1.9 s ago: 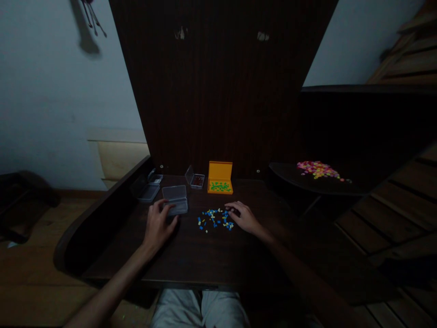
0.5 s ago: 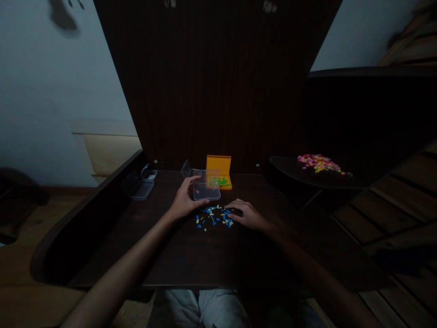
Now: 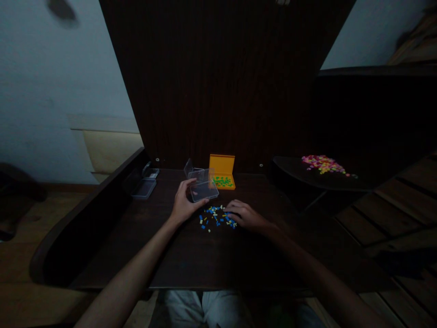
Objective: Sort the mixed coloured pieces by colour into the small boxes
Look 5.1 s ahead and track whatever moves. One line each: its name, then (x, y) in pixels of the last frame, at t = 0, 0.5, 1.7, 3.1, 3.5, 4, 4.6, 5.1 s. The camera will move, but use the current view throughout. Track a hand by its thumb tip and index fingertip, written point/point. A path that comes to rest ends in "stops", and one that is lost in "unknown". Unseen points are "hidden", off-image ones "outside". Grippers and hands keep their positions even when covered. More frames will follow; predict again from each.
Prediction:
left hand: (207, 199)/(196, 181) (206, 198)/(195, 180) (211, 206)/(203, 187) (209, 202)/(199, 183) (203, 196)/(191, 180) (204, 197)/(192, 180) (204, 197)/(192, 180) (209, 203)/(200, 184)
right hand: (228, 215)/(221, 214) (230, 216)/(224, 214) (234, 208)/(232, 210) (225, 192)/(217, 194) (220, 210)/(214, 209) (221, 208)/(215, 209) (224, 208)/(216, 203) (213, 192)/(208, 190)

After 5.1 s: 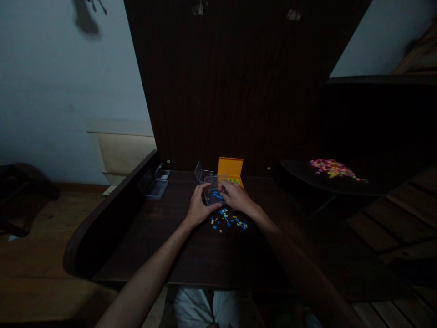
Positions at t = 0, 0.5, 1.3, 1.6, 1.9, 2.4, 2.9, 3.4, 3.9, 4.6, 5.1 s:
left hand: (221, 204)/(211, 185) (214, 198)/(203, 182) stops
right hand: (223, 193)/(218, 191) (228, 196)/(225, 196) (227, 209)/(225, 208) (227, 207)/(225, 206) (225, 207)/(224, 207) (228, 210)/(224, 207) (229, 206)/(224, 206) (228, 205)/(224, 205) (230, 207)/(224, 205) (227, 205)/(224, 204) (227, 204)/(226, 205)

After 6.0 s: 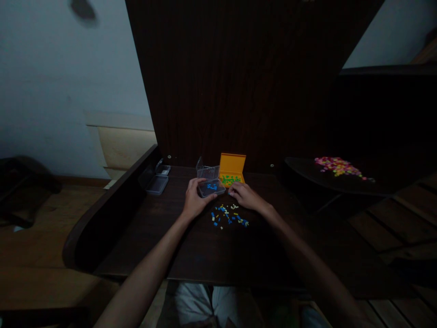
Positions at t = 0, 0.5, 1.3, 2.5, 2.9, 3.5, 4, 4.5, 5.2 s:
right hand: (231, 193)/(229, 195) (222, 189)/(219, 190) (224, 212)/(222, 210) (224, 211)/(223, 210) (226, 208)/(223, 210) (221, 211)/(216, 207) (219, 211)/(216, 208) (222, 212)/(217, 208) (224, 208)/(220, 208)

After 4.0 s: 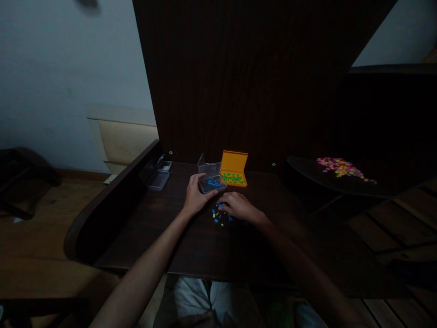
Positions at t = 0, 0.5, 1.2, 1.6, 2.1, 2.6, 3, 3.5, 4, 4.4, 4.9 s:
right hand: (220, 208)/(216, 205) (223, 209)/(218, 205) (225, 206)/(221, 205) (228, 190)/(225, 190) (215, 186)/(209, 186) (220, 211)/(218, 207) (220, 208)/(218, 209) (218, 192)/(218, 193) (219, 191)/(216, 191) (218, 211)/(209, 213) (221, 209)/(217, 209)

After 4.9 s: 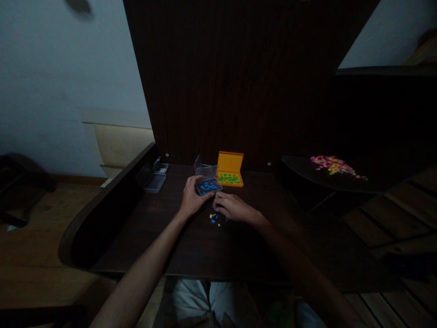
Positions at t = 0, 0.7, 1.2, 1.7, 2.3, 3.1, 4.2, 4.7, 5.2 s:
right hand: (217, 210)/(214, 210) (220, 219)/(216, 218) (213, 224)/(212, 219) (214, 220)/(211, 219) (222, 192)/(220, 192) (227, 205)/(223, 206) (229, 219)/(227, 223) (230, 220)/(226, 218) (229, 220)/(227, 222)

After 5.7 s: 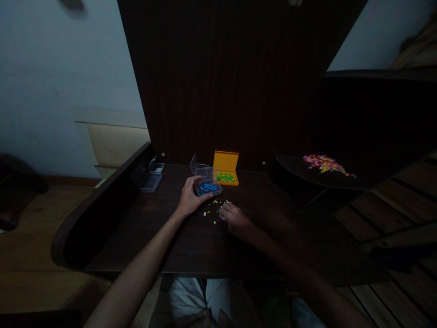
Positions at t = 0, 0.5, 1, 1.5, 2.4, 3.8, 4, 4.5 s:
bunch of small blue pieces: (221, 210) (221, 210) (215, 190) hidden hidden hidden hidden hidden
right hand: (226, 219)/(222, 222) (224, 209)/(220, 213) (219, 187)/(213, 189) (225, 201)/(220, 202) (227, 207)/(224, 208) (242, 224)/(235, 214) (236, 222)/(236, 216) (239, 218)/(238, 217)

